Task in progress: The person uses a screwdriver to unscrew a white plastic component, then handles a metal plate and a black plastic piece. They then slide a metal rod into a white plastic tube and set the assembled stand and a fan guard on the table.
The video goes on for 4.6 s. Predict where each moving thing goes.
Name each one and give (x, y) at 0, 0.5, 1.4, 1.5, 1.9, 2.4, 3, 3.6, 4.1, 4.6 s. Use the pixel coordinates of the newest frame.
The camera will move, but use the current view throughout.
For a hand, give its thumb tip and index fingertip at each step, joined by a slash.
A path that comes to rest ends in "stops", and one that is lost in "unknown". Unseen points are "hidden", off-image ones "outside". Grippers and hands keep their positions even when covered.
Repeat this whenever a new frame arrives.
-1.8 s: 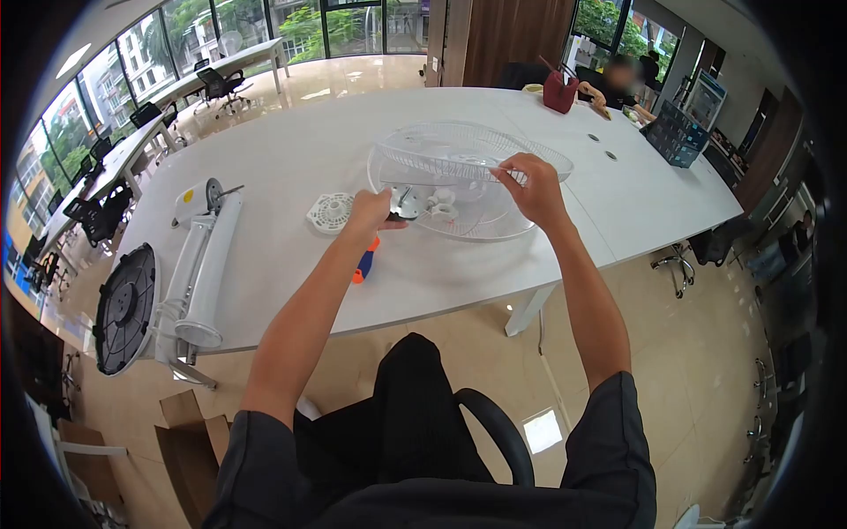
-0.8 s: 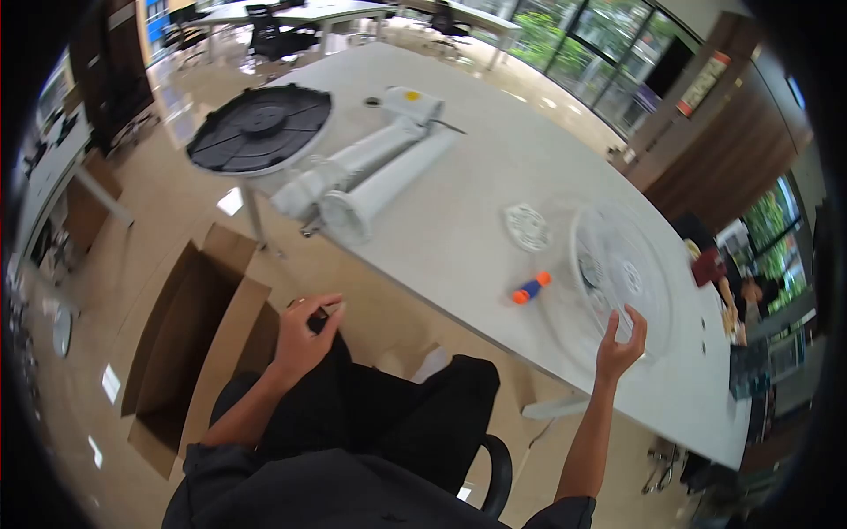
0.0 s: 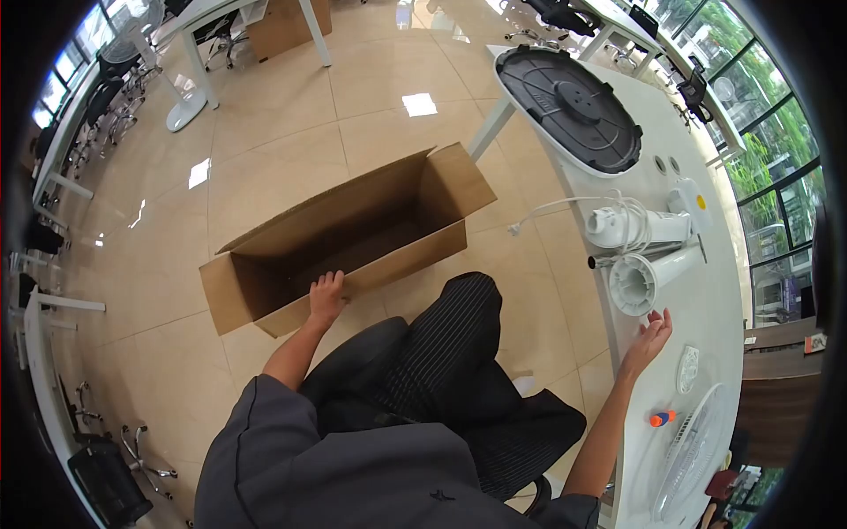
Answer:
white plastic stand tube: (662, 272) (662, 272) (662, 272) (665, 267) (664, 305) (660, 385) (654, 397) (602, 385) (530, 420) (527, 431)
chrome metal rod: (635, 254) (635, 254) (635, 254) (643, 246) (636, 254) (642, 263) (604, 247) (479, 186) (404, 246) (383, 263)
left hand: (348, 301)/(340, 278) (345, 297)/(340, 275) (605, 292)/(605, 262) (606, 293)/(607, 264) (604, 284)/(604, 270) (624, 298)/(611, 285) (521, 276)/(523, 264) (344, 180)/(346, 164) (280, 174)/(300, 141) (266, 189)/(287, 153)
right hand: (660, 319)/(664, 310) (663, 322)/(662, 311) (639, 344)/(670, 337) (642, 309)/(675, 304) (658, 367)/(677, 354) (631, 464)/(646, 457) outside/(639, 498) (617, 494)/(614, 486) (600, 485)/(593, 491) (598, 502)/(602, 495)

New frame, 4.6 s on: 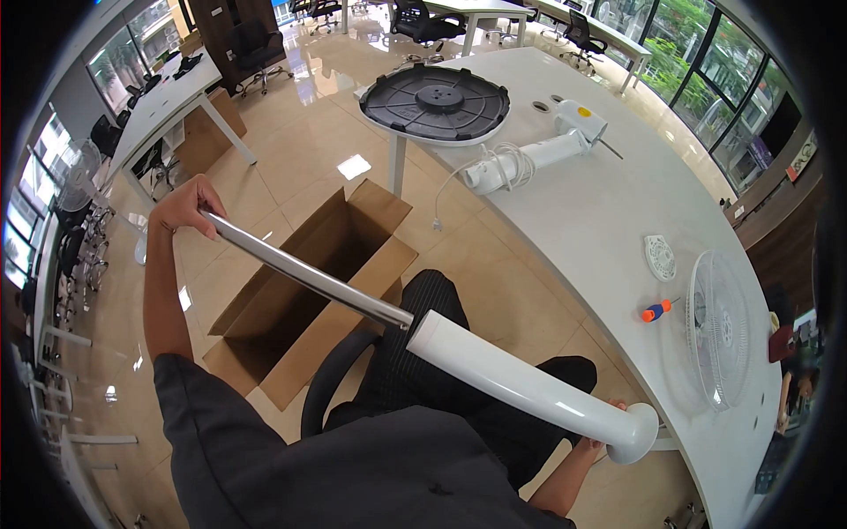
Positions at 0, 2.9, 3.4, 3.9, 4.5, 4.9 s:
white plastic stand tube: (527, 386) hidden (617, 473) (617, 463) (567, 396) (563, 389)
chrome metal rod: (307, 272) hidden (493, 393) (483, 383) (402, 279) (377, 277)

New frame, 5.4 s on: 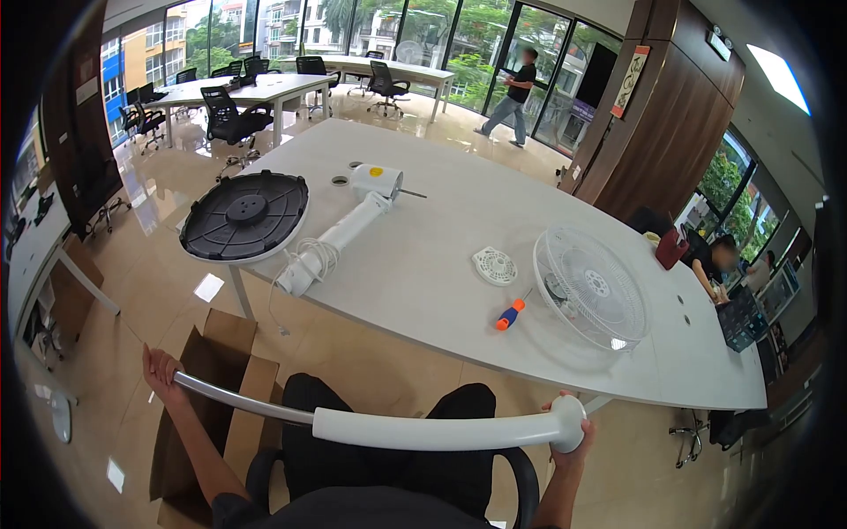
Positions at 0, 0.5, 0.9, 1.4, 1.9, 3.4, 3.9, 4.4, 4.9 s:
white plastic stand tube: (446, 432) (425, 427) (400, 424) (401, 420) (405, 418) (334, 419) (311, 399) (300, 406) (332, 337)
chrome metal rod: (246, 403) (242, 391) (233, 389) (233, 385) (241, 384) (249, 371) (259, 372) (246, 393) (247, 221)
left hand: (144, 344)/(153, 366) (169, 337)/(173, 359) (162, 342)/(173, 368) (177, 342)/(190, 367) (204, 346)/(231, 346) (231, 391)/(224, 385) (211, 399)/(185, 392) (211, 404)/(183, 397) (274, 276)/(228, 218)
right hand: (586, 419)/(563, 392) (566, 431)/(553, 386) (546, 412)/(520, 388) (544, 416)/(519, 385) (551, 424)/(533, 381) (426, 439)/(409, 427) (378, 437)/(382, 388) (359, 432)/(371, 385) (397, 438)/(422, 395)

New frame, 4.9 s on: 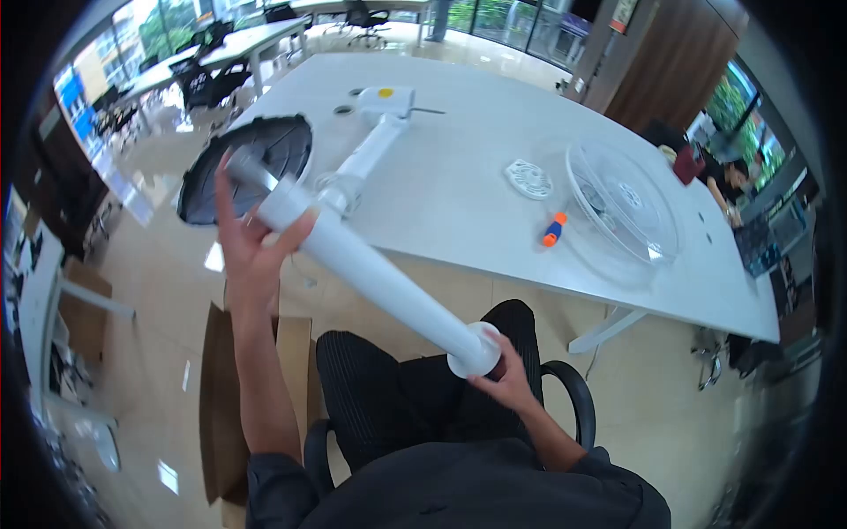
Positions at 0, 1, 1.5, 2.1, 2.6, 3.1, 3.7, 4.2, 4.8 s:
white plastic stand tube: (377, 278) (445, 230) (448, 174) (430, 159) (434, 152) stops
chrome metal rod: (251, 172) (446, 144) (463, 119) (461, 108) stops
left hand: (312, 219)/(237, 163) (467, 154)/(446, 144) (412, 228)/(402, 211) (389, 392)/(377, 381) (361, 379)/(349, 371) (371, 341)/(354, 330) (350, 373)/(336, 373) (321, 436)/(312, 449) (318, 430)/(311, 441)
right hand: (467, 379)/(486, 327) (457, 301)/(467, 251) (422, 226)/(450, 191) (418, 222)/(438, 179) (471, 243)/(474, 225) (464, 238)/(468, 225) (464, 228)/(469, 223) (467, 239)/(468, 238) (464, 271)/(469, 264)

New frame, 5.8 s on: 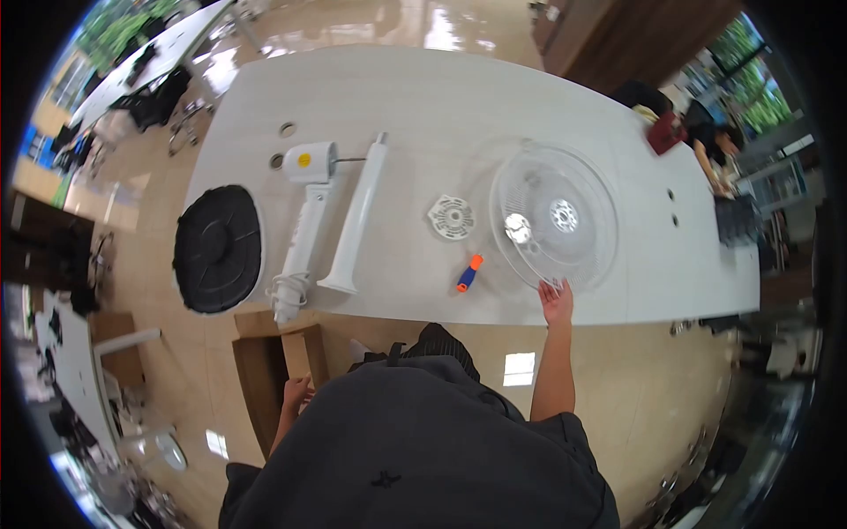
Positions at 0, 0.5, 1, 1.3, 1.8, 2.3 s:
white wire front fan guard: (561, 216) (560, 216) (559, 216) (561, 211) (686, 149) (518, 227)
left hand: (310, 374)/(310, 383) (334, 392)/(335, 400) (360, 411)/(362, 418) (349, 395)/(348, 400) (336, 132)/(429, 147) (333, 196)/(381, 131)
right hand: (568, 279)/(554, 280) (565, 275)/(556, 272) (559, 278)/(553, 276) (573, 280)/(573, 268) (695, 258)/(699, 238) (678, 281)/(697, 265)

